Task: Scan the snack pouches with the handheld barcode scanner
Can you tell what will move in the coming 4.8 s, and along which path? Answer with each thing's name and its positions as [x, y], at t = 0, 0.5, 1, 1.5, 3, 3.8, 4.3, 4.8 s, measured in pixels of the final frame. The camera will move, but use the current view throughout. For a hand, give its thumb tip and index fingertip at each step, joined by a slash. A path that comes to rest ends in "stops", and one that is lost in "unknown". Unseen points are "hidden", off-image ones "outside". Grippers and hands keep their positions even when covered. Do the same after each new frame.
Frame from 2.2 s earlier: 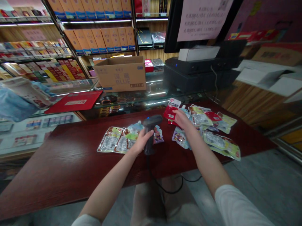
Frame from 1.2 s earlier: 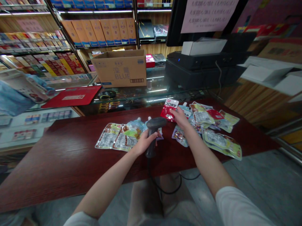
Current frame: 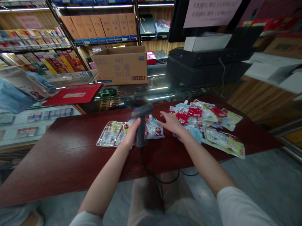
handheld barcode scanner: [141, 121] [136, 118] [143, 123] [148, 127] [138, 125] [133, 124] [144, 129] [144, 127]
blue and purple spouted pouch: [154, 129] [155, 128] [174, 108] [171, 109] [187, 112] [187, 112] hidden hidden
blue and green spouted pouch: [131, 126] [131, 126] [131, 126] [131, 126] [131, 126] [162, 119] [178, 107] [174, 108]
left hand: [140, 118]/[148, 121] [134, 115]/[143, 118] [144, 120]/[151, 124] [149, 122]/[153, 127] [141, 121]/[141, 123] [137, 121]/[136, 121] [150, 126]/[148, 129] [149, 125]/[148, 130]
right hand: [157, 122]/[159, 113] [156, 128]/[159, 121] [174, 105]/[177, 102] [172, 106]/[175, 102] [158, 121]/[158, 117] [166, 118]/[166, 113] [182, 105]/[182, 102] [179, 106]/[179, 105]

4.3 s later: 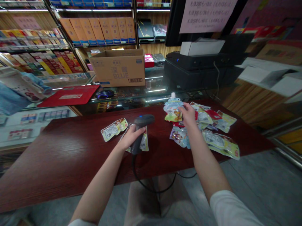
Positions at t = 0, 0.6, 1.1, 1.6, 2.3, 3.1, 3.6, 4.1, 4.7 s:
handheld barcode scanner: [140, 131] [140, 129] [134, 125] [126, 125] [128, 125] [157, 131] [152, 130] [133, 125] [123, 126]
blue and green spouted pouch: [173, 109] [170, 111] [177, 114] [173, 119] [170, 126] stops
yellow and silver snack pouch: [143, 141] [143, 141] [143, 141] [143, 141] [142, 138] [182, 114] [181, 115] [191, 112] [191, 118]
left hand: [146, 128]/[144, 131] [145, 127]/[145, 132] [138, 122]/[140, 125] [129, 117]/[130, 122] [131, 118]/[133, 122] [163, 128]/[162, 132] [158, 127]/[158, 130] [137, 119]/[139, 123] [126, 118]/[130, 122]
right hand: [178, 107]/[178, 104] [176, 108]/[176, 107] [183, 108]/[184, 103] [179, 112]/[178, 108] [147, 126]/[150, 125] [188, 108]/[191, 107] [188, 108]/[191, 106] [186, 110]/[193, 106] [148, 122]/[149, 119]

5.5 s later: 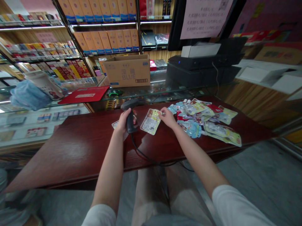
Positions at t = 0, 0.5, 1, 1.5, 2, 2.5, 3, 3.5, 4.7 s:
handheld barcode scanner: [130, 115] [140, 118] [148, 123] [134, 115] [126, 115] [129, 115] [127, 115] [127, 117] [147, 124]
yellow and silver snack pouch: [151, 121] [179, 107] [178, 108] [170, 111] [165, 111] [161, 111] stops
yellow and silver snack pouch: [116, 125] [116, 125] [116, 125] [116, 125] [130, 119] [135, 120] [143, 125] [154, 120] [169, 111]
left hand: [131, 108]/[135, 113] [144, 113]/[146, 119] [154, 119]/[155, 126] [136, 108]/[138, 113] [129, 108]/[129, 113] [133, 110]/[133, 115] [127, 108]/[130, 113] [131, 110]/[132, 115] [153, 120]/[152, 127]
right hand: [159, 115]/[161, 113] [188, 99]/[188, 101] [185, 100]/[186, 101] [180, 106]/[179, 103] [174, 106]/[172, 104] [169, 108]/[166, 105] [153, 124]/[155, 119] [164, 113]/[163, 110] [180, 104]/[181, 103]

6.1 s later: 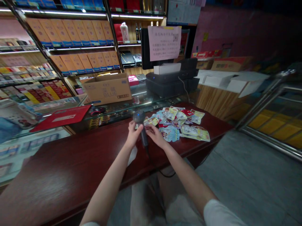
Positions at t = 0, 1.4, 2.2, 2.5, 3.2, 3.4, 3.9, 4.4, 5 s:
handheld barcode scanner: [142, 127] [177, 131] [172, 134] [173, 133] [172, 128] [171, 126] [169, 130] stops
yellow and silver snack pouch: [151, 121] [151, 121] [151, 121] [151, 121] [151, 121] [151, 121] [151, 121] [151, 121] [141, 130]
yellow and silver snack pouch: [148, 124] [148, 126] [140, 121] [141, 121] [125, 128] [121, 134] [112, 138] [112, 142] [112, 142]
right hand: [145, 132]/[145, 128] [175, 131]/[174, 132] [169, 134]/[170, 137] [169, 135]/[170, 137] [169, 128]/[169, 129] [167, 126]/[167, 127] [165, 130]/[166, 131] stops

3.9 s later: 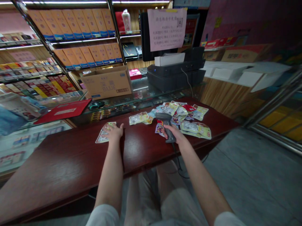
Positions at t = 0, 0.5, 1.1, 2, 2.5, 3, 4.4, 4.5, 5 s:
blue and green spouted pouch: [151, 117] [151, 117] [151, 117] [151, 117] [151, 117] [151, 117] [151, 117] [151, 117] [140, 122]
yellow and silver snack pouch: [139, 118] [139, 118] [133, 124] [127, 117] [122, 116] [110, 128] [99, 135] stops
yellow and silver snack pouch: [105, 132] [90, 146] stops
left hand: [123, 124]/[116, 123] [136, 121]/[134, 116] [135, 126]/[128, 123] [129, 117]/[126, 115] [124, 117]/[118, 115] [106, 126]/[98, 123] [146, 126]/[146, 121] [144, 124]/[144, 123] [144, 128]/[136, 125]

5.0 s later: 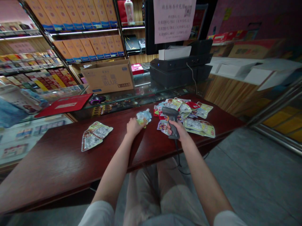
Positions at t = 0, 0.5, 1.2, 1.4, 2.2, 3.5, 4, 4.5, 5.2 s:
handheld barcode scanner: [172, 121] [171, 122] [169, 125] [169, 125] [169, 125] [168, 125] [168, 125] [172, 122] [181, 117]
blue and green spouted pouch: [143, 117] [140, 111] [138, 111] [139, 111] [139, 111] [107, 125] [95, 130] stops
yellow and silver snack pouch: [101, 130] [101, 130] [101, 130] [101, 130] [101, 130] [101, 130] [89, 136] stops
yellow and silver snack pouch: [91, 141] [91, 141] [91, 141] [91, 141] [91, 141] [91, 141] [81, 149] stops
left hand: [146, 124]/[137, 120] [139, 119]/[136, 119] [142, 117]/[140, 116] [142, 118]/[140, 116] [141, 118]/[139, 118] [130, 119]/[121, 114] [118, 120]/[107, 122] [131, 116]/[124, 107] [166, 112]/[160, 104]
right hand: [169, 121]/[169, 121] [167, 122]/[169, 124] [166, 125]/[164, 125] [166, 126]/[164, 125] [165, 126]/[163, 125] [165, 125]/[165, 126] [165, 125]/[165, 125] [168, 122]/[169, 124] [179, 116]/[175, 115]

